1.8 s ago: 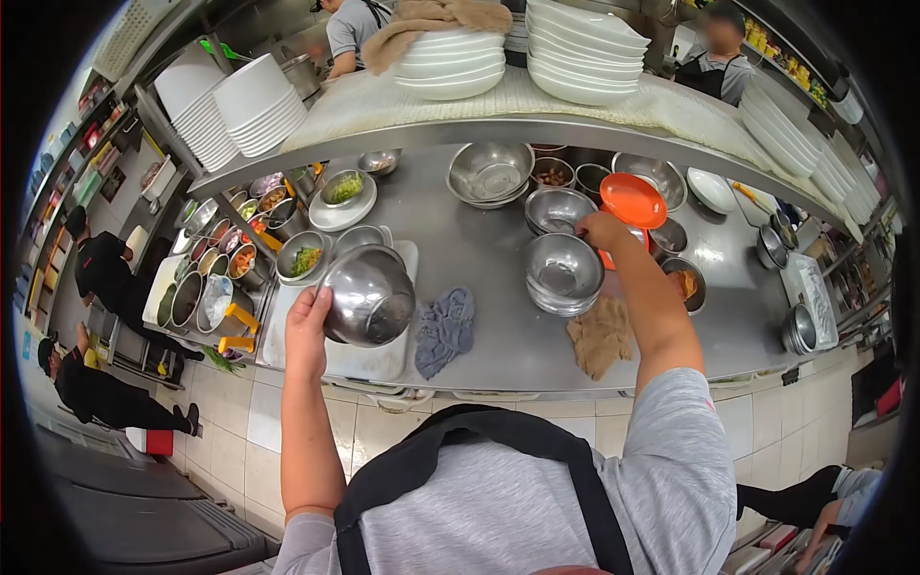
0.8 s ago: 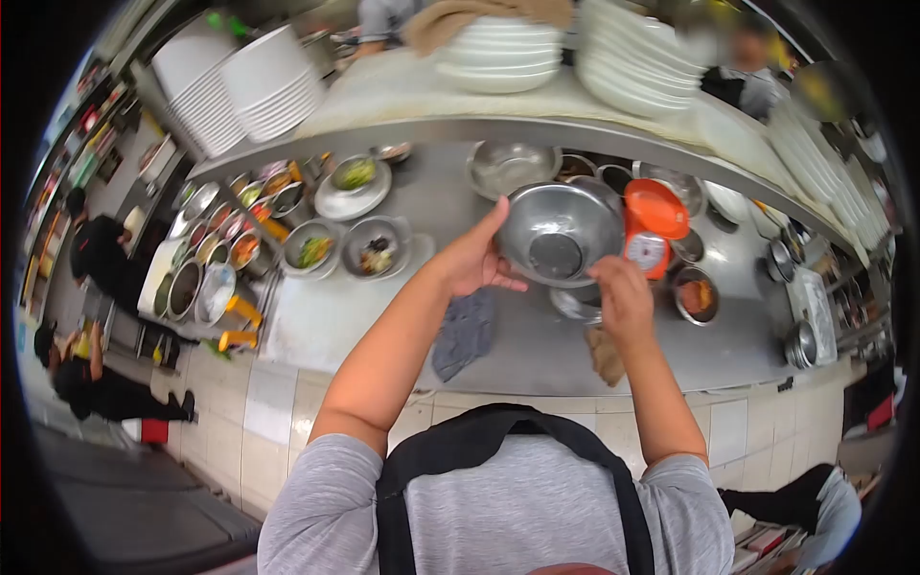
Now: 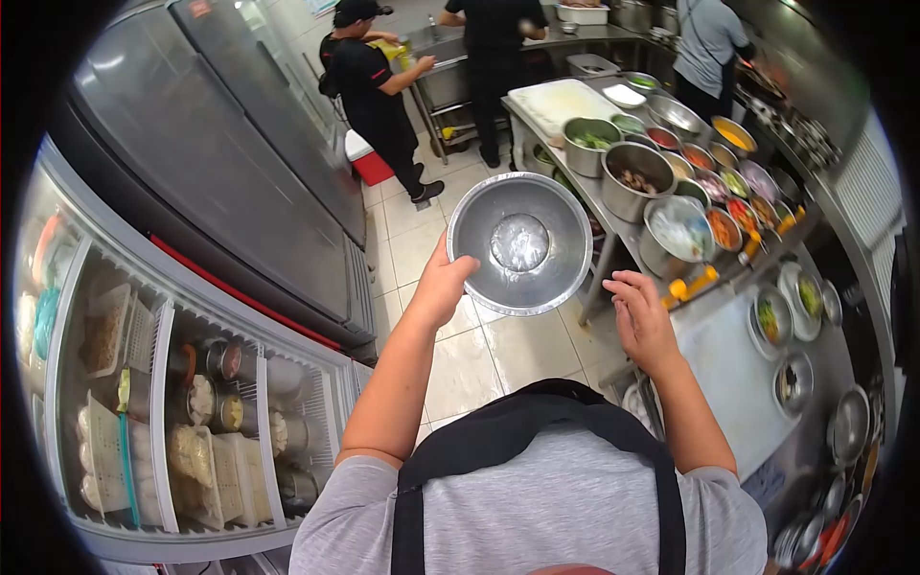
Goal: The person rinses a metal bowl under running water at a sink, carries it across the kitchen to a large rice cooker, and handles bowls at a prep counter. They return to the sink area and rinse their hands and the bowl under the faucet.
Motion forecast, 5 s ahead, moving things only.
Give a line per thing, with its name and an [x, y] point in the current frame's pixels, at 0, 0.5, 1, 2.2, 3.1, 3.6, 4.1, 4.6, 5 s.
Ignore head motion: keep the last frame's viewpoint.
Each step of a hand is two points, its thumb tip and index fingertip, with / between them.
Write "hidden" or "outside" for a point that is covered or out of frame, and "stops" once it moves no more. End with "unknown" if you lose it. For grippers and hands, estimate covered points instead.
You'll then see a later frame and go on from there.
steel mixing bowl: [519, 243] [419, 164] [347, 183] [365, 119] [415, 89] [422, 80] [423, 70] stops
left hand: [475, 267]/[470, 227] [401, 184]/[388, 171] [344, 196]/[340, 196] [365, 123]/[367, 127] [405, 91]/[410, 94] [412, 82]/[415, 85] [412, 74]/[416, 81] [398, 82]/[403, 87] [389, 100]/[393, 105]
right hand: [623, 305]/[612, 286] [454, 125]/[443, 122] [429, 137]/[425, 137] [435, 80]/[434, 79] [440, 72]/[443, 71] [439, 64]/[433, 56] [437, 68]/[432, 64] stops

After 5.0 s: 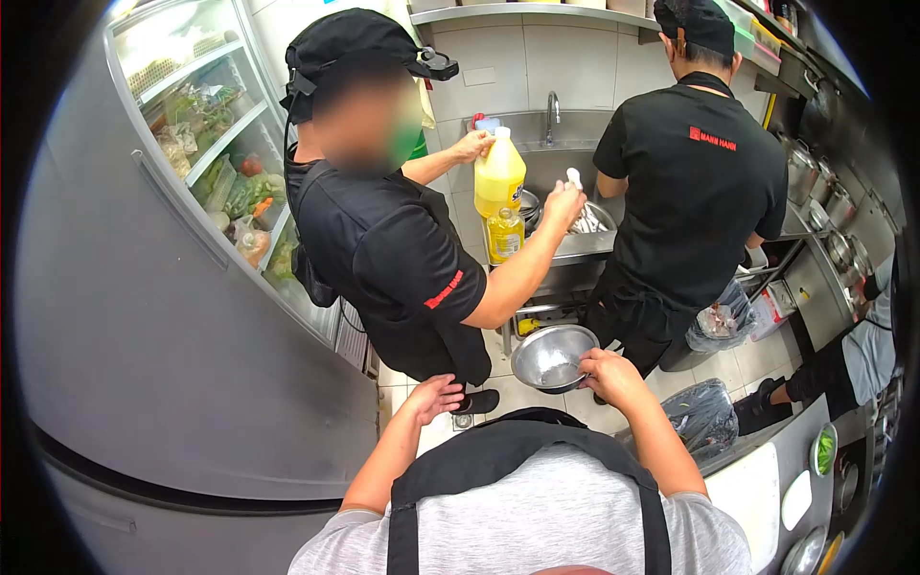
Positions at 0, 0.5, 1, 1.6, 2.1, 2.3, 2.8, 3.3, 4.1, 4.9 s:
steel mixing bowl: [555, 358] [549, 357] [540, 360] [552, 358] [546, 353] [549, 352] [517, 324] [567, 383] [561, 333] [588, 273]
left hand: [447, 377]/[453, 376] [397, 485]/[388, 486] [411, 464]/[407, 460] unknown
right hand: [585, 386]/[583, 374] [581, 385]/[580, 374] [570, 386]/[571, 374] [581, 383]/[580, 370] [576, 375]/[574, 363] [574, 374]/[574, 361] [531, 336]/[530, 294] [576, 399]/[581, 391] [576, 352]/[586, 342] [609, 293]/[615, 283]

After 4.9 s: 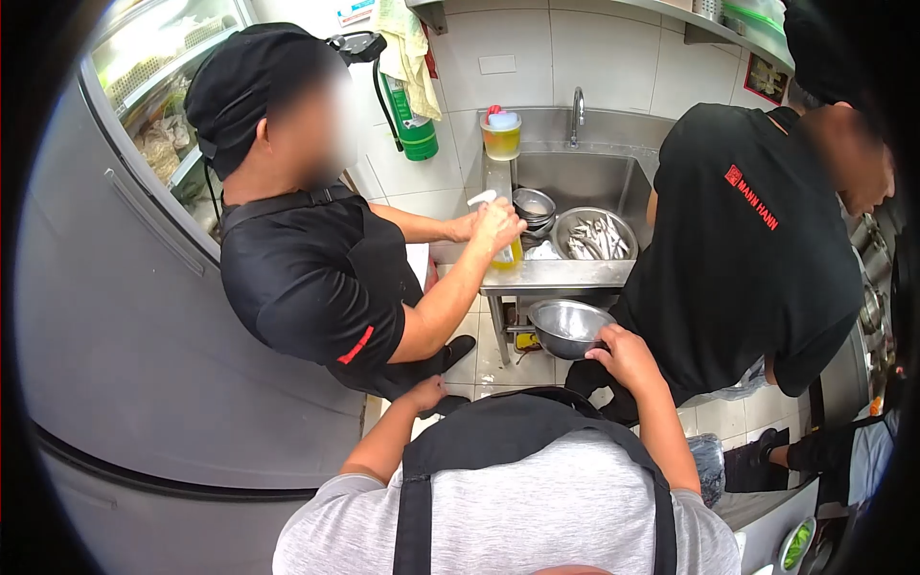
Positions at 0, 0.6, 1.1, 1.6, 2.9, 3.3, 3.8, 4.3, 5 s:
steel mixing bowl: [571, 328] [581, 315] [583, 260] [584, 224] [589, 204] [578, 172] [565, 166] [583, 147] [570, 146]
left hand: [449, 390]/[441, 380] [509, 335]/[510, 321] [579, 185]/[582, 180] [580, 160]/[580, 167] [589, 144]/[586, 146] [560, 169]/[554, 174] [533, 222]/[530, 218] [537, 222]/[535, 219] [538, 230]/[532, 233]
right hand: [591, 357]/[602, 345] [603, 346]/[612, 336] [595, 290]/[606, 285] [590, 250]/[599, 245] [592, 216]/[593, 210] [575, 190]/[571, 187] [576, 151]/[575, 154] [575, 165]/[573, 163] [570, 164]/[566, 162]

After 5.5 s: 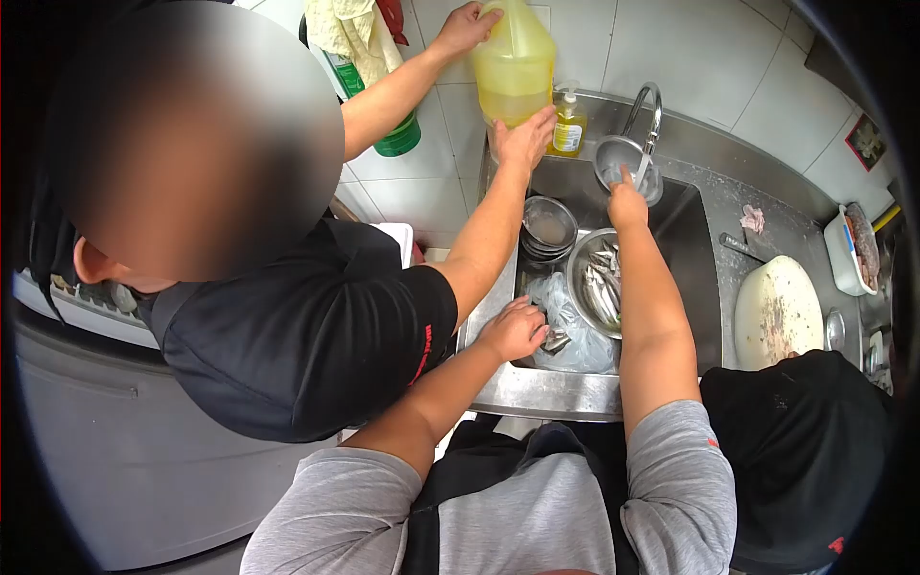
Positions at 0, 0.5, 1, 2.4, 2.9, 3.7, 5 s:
steel mixing bowl: [627, 171] [619, 180] [647, 191] [612, 180] [619, 210] [635, 225] [649, 194]
right hand: [620, 198]/[612, 188] [633, 166]/[628, 167] [618, 205]/[620, 202] [634, 177]/[627, 175] [596, 233]/[597, 219] [611, 242]/[610, 221] [630, 212]/[628, 213]

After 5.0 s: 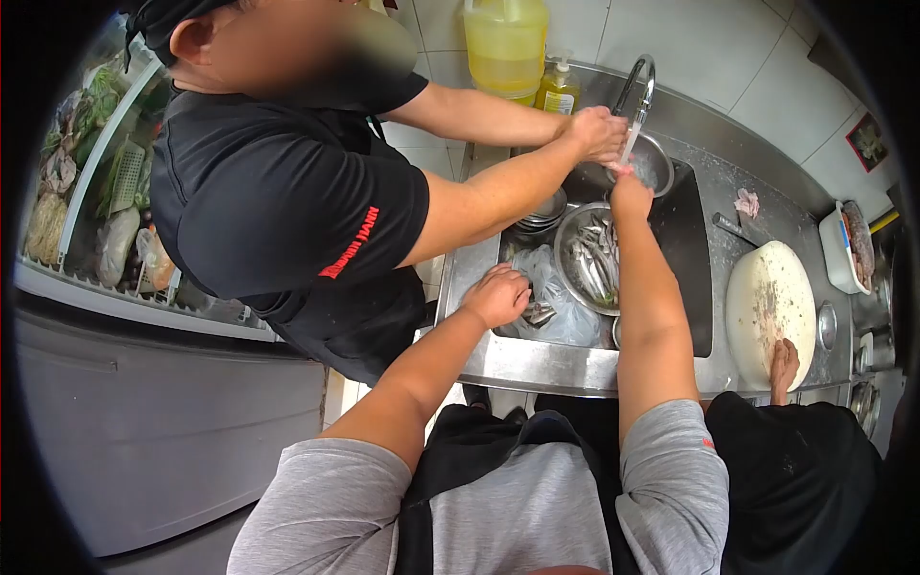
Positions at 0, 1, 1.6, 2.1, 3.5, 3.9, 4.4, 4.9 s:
steel mixing bowl: [641, 165] [555, 250] [570, 236] [663, 204] [610, 189] stops
right hand: [621, 183]/[619, 184] [593, 239]/[574, 238] [611, 218]/[598, 216] [681, 195]/[678, 194] [599, 221]/[593, 210] stops

